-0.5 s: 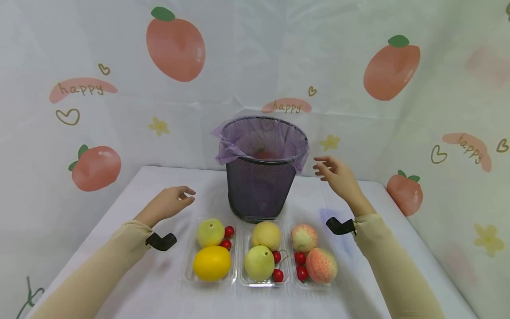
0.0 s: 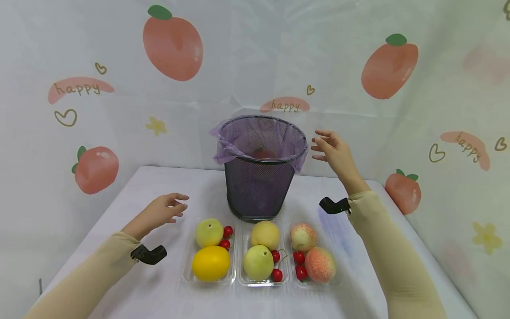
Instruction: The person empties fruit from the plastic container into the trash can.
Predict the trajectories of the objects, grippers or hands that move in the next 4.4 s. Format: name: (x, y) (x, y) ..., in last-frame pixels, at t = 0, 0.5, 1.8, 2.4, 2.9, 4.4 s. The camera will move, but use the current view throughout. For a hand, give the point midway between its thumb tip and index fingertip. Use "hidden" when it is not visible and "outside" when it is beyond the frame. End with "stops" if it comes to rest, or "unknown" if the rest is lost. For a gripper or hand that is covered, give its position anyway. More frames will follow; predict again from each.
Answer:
left hand: (185, 205) (182, 212) (188, 227) (187, 229) (188, 234) (191, 241)
right hand: (314, 134) (305, 129) (301, 136) stops

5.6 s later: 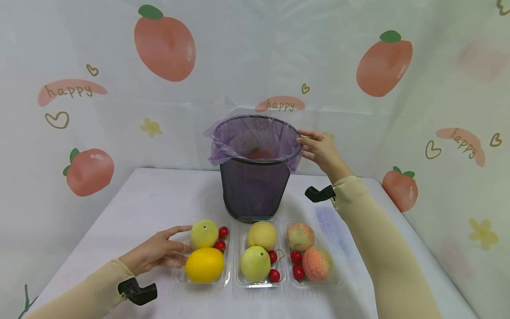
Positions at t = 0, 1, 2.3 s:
clear plastic container: (205, 254) (184, 227) (163, 130)
yellow lemon: (205, 265) (185, 238) (167, 141)
green pear: (204, 234) (183, 209) (156, 115)
pair of red cherries: (222, 239) (202, 213) (181, 122)
left hand: (184, 241) (160, 216) (132, 120)

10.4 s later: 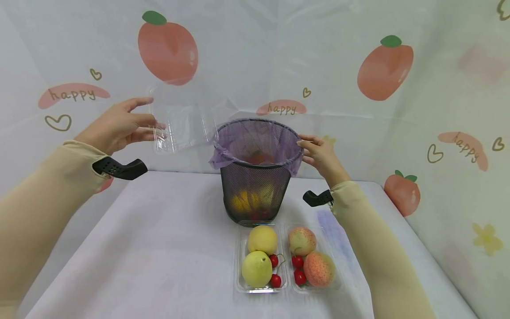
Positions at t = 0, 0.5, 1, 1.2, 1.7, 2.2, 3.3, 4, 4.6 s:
clear plastic container: (183, 117) (172, 141) (176, 167) (181, 177) (191, 202) (194, 212) stops
left hand: (151, 110) (144, 130) (148, 159) (152, 170) (168, 191) (176, 200) (178, 209) (174, 202) (169, 189)

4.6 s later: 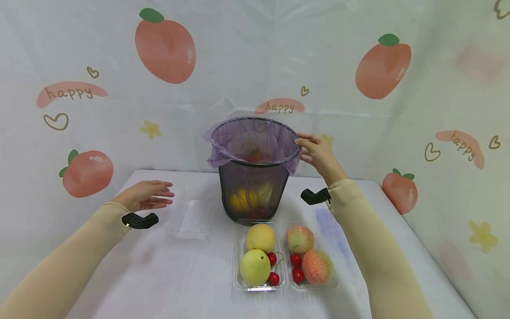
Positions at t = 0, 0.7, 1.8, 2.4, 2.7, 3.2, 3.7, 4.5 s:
left hand: (167, 188) (199, 201) (226, 242) (232, 247) (233, 247) stops

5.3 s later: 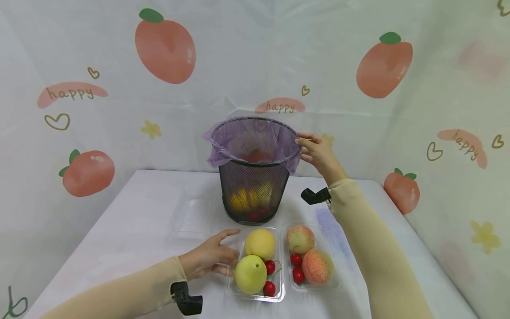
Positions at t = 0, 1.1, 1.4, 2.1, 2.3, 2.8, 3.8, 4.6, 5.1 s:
clear plastic container: (257, 264) (244, 261) (239, 258) (221, 248) (218, 244) (208, 238) (180, 215) (170, 194) (167, 164)
green pear: (250, 275) (237, 273) (231, 269) (213, 259) (209, 256) (199, 250) (173, 225) (165, 203) (162, 173)
pale yellow peach: (261, 245) (248, 241) (243, 237) (225, 226) (222, 223) (213, 218) (185, 194) (175, 174) (172, 144)
pair of red cherries: (269, 277) (257, 276) (252, 272) (234, 261) (231, 258) (222, 252) (198, 225) (190, 203) (190, 175)
left hand: (234, 246) (220, 243) (215, 240) (196, 229) (193, 226) (183, 220) (153, 200) (139, 179) (134, 151)

